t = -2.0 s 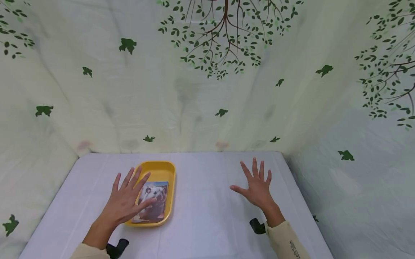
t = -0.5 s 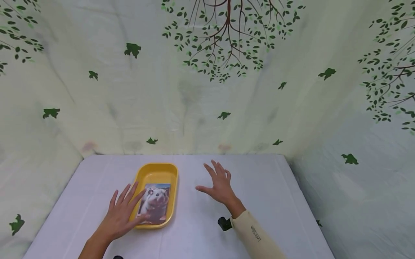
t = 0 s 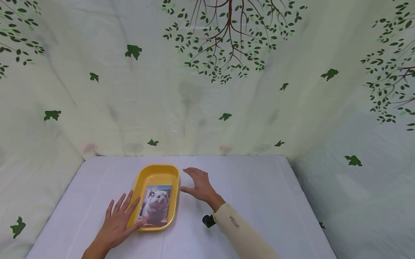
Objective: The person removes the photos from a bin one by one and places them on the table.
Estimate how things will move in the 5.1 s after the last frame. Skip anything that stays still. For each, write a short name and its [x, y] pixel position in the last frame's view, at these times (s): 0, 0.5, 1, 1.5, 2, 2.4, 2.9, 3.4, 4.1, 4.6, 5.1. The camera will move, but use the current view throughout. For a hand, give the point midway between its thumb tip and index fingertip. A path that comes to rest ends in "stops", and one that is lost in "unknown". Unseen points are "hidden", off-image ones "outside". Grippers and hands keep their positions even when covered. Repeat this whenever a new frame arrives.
white hamster photo: [155, 206] [155, 206] [155, 206] [155, 206] [153, 206] [153, 206] [153, 206] [152, 208] [152, 199] [168, 173] [194, 169]
right hand: [175, 179] [158, 185] [150, 188] [145, 188] [147, 188] [147, 189] [147, 192] [145, 192] [147, 185] [167, 159] [191, 156]

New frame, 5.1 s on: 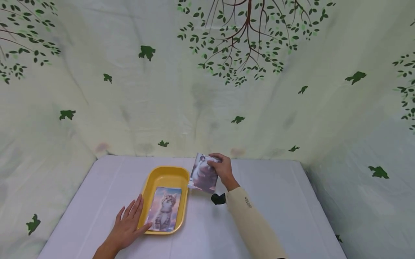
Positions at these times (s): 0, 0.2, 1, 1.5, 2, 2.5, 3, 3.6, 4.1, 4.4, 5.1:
white hamster photo: [205, 173] [208, 177] [201, 189] stops
right hand: [202, 158] [203, 163] [196, 177] [198, 171] [175, 174] [156, 185] [157, 188] [158, 190] [157, 189] [155, 189] [153, 193]

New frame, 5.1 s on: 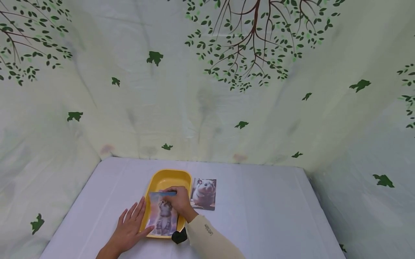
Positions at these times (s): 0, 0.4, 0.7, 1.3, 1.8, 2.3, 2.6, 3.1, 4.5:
pastel kitten photo: [163, 213] [169, 201] [189, 182] [231, 185] [233, 195] [230, 196] stops
right hand: [156, 195] [168, 180] [189, 162] [225, 166] [226, 178] [224, 180] [224, 178] [202, 175] [160, 195]

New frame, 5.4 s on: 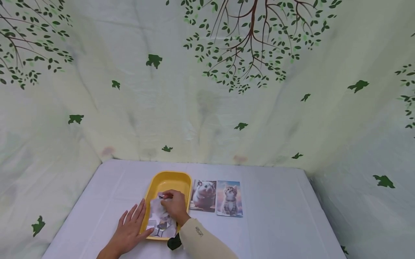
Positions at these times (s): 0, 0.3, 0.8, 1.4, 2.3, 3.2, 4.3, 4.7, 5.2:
gray anime girl photo: [163, 218] [162, 218] [162, 218] [176, 196] [230, 186] [257, 200] stops
right hand: [157, 198] [154, 198] [155, 202] [177, 178] [227, 169] [249, 185] [212, 179] [179, 192] [159, 197]

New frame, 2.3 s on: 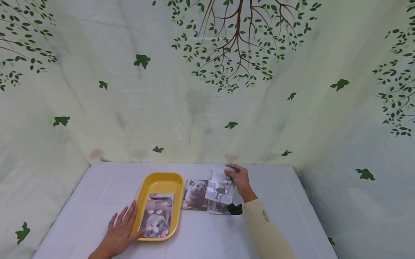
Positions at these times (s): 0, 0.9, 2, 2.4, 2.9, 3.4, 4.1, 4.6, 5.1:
gray anime girl photo: [221, 184] [248, 197] stops
mauve upside-down cat photo: [156, 215] [156, 215] [156, 215] [156, 215] [156, 215] [155, 215] [154, 216] [154, 217] [156, 207]
right hand: [218, 168] [241, 183] [204, 178] [170, 192] [151, 198] [152, 200] [150, 202] [147, 202] [151, 191]

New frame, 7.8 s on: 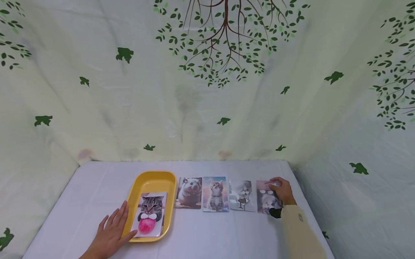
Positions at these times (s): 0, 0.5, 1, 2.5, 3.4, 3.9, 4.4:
cat with pink bubblegum photo: [149, 215] [149, 215] [149, 215] [149, 215] [143, 215] [142, 216] [141, 219]
right hand: [264, 184] [262, 184] [253, 175] [139, 203] [144, 199] [145, 199] [139, 199]

